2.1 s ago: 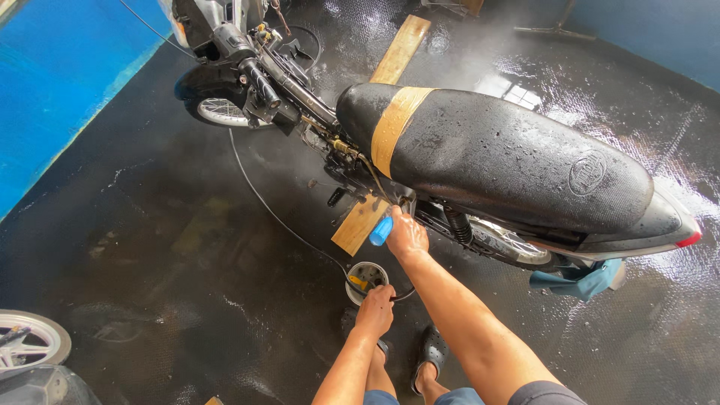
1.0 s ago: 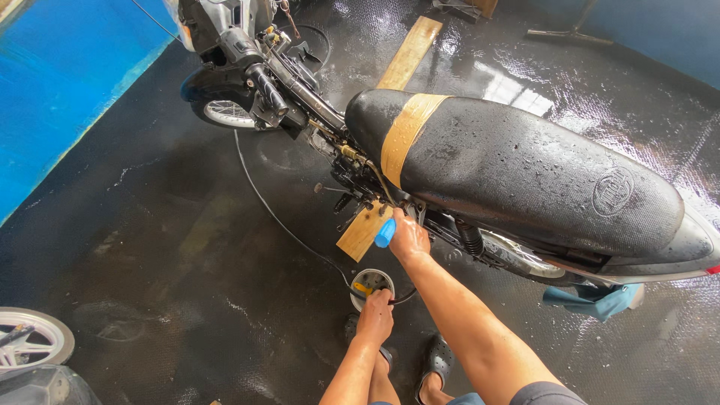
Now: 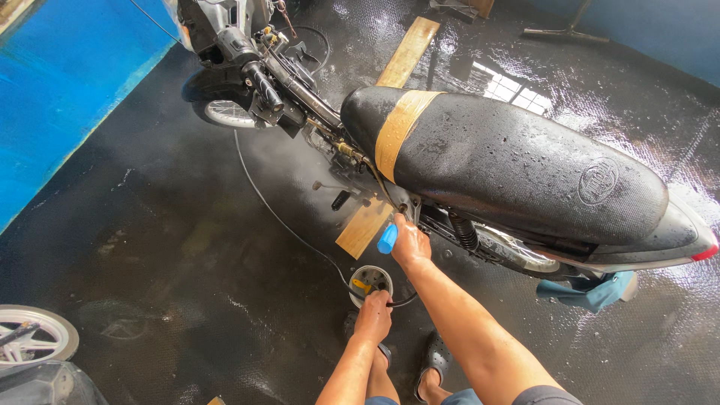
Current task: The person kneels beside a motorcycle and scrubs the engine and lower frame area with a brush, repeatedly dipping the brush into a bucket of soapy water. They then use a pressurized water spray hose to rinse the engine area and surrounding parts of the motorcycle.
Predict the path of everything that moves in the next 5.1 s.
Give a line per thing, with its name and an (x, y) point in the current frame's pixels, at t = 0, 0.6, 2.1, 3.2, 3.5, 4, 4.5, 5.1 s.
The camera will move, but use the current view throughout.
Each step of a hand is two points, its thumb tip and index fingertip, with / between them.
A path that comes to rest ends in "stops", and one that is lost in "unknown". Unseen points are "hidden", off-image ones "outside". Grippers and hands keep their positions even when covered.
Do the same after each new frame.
spray gun with blue handle: (391, 233) (395, 236) (439, 221) (433, 225) (420, 237) (363, 284) (318, 310) (349, 316)
black water hose: (304, 242) (304, 244) (341, 245) (332, 250) (326, 249) (297, 277) (216, 333) (243, 334)
left hand: (390, 308)/(389, 303) (391, 310)/(391, 305) (434, 311)/(431, 302) (422, 311)/(419, 301) (417, 308)/(416, 298) (342, 255)/(345, 274) (299, 288)/(300, 311) (355, 321)/(348, 343)
right hand: (391, 228)/(397, 222) (396, 236)/(399, 225) (427, 222)/(428, 213) (421, 220)/(423, 209) (409, 233)/(415, 218) (371, 282)/(380, 247) (410, 264)/(409, 238) (416, 249)/(418, 243)

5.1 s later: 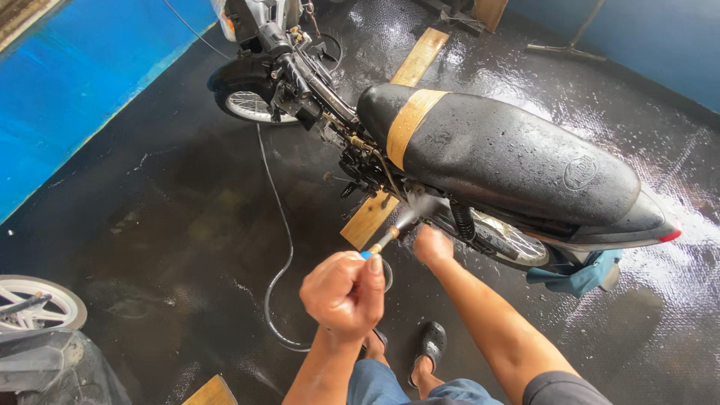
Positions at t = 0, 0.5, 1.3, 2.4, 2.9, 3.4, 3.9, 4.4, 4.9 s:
spray gun with blue handle: (370, 253) (391, 235) (416, 273) (421, 257) (417, 267) (387, 249) (342, 260) (386, 301) (378, 271)
black water hose: (288, 261) (309, 261) (320, 264) (308, 270) (306, 274) (307, 269) (299, 272) (264, 261) (278, 259)
left hand: (375, 256)/(368, 275) (438, 241)/(425, 262) (461, 351)/(442, 339) (452, 320)/(436, 309) (439, 299)/(430, 287) (400, 269)/(383, 239) (357, 252)/(359, 252) (398, 293)/(402, 277) (388, 264)/(392, 247)
right hand: (418, 236)/(420, 232) (380, 270)/(394, 236) (427, 286)/(423, 270) (402, 262)/(416, 241) (411, 263)/(413, 243) (383, 251)/(394, 225) (365, 296)/(376, 265) (432, 277)/(441, 263) (416, 262)/(416, 234)

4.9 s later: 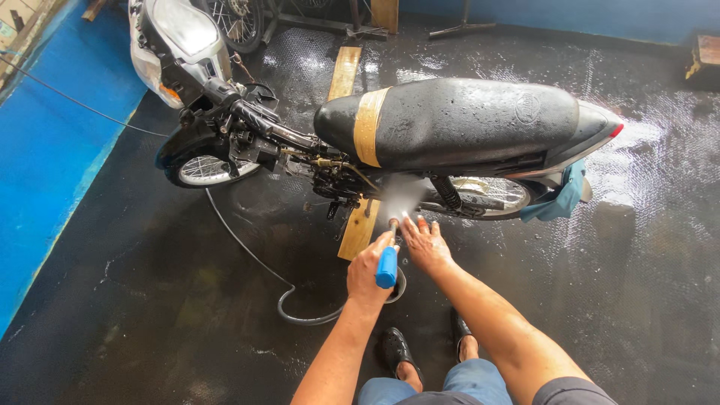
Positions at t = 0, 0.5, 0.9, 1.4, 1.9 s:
spray gun with blue handle: (388, 259) (387, 257) (403, 282) (379, 256) (379, 246)
black water hose: (291, 287) (293, 285) (300, 275) (292, 285) (288, 283)
left hand: (394, 248)/(391, 232) (399, 248)/(395, 234) (418, 269)/(416, 252) (386, 246)/(381, 233) (385, 237)/(380, 225)
right hand: (414, 244)/(403, 220) (424, 225)/(425, 225) (455, 200)/(441, 199) (418, 229)/(414, 223) (406, 237)/(401, 233)

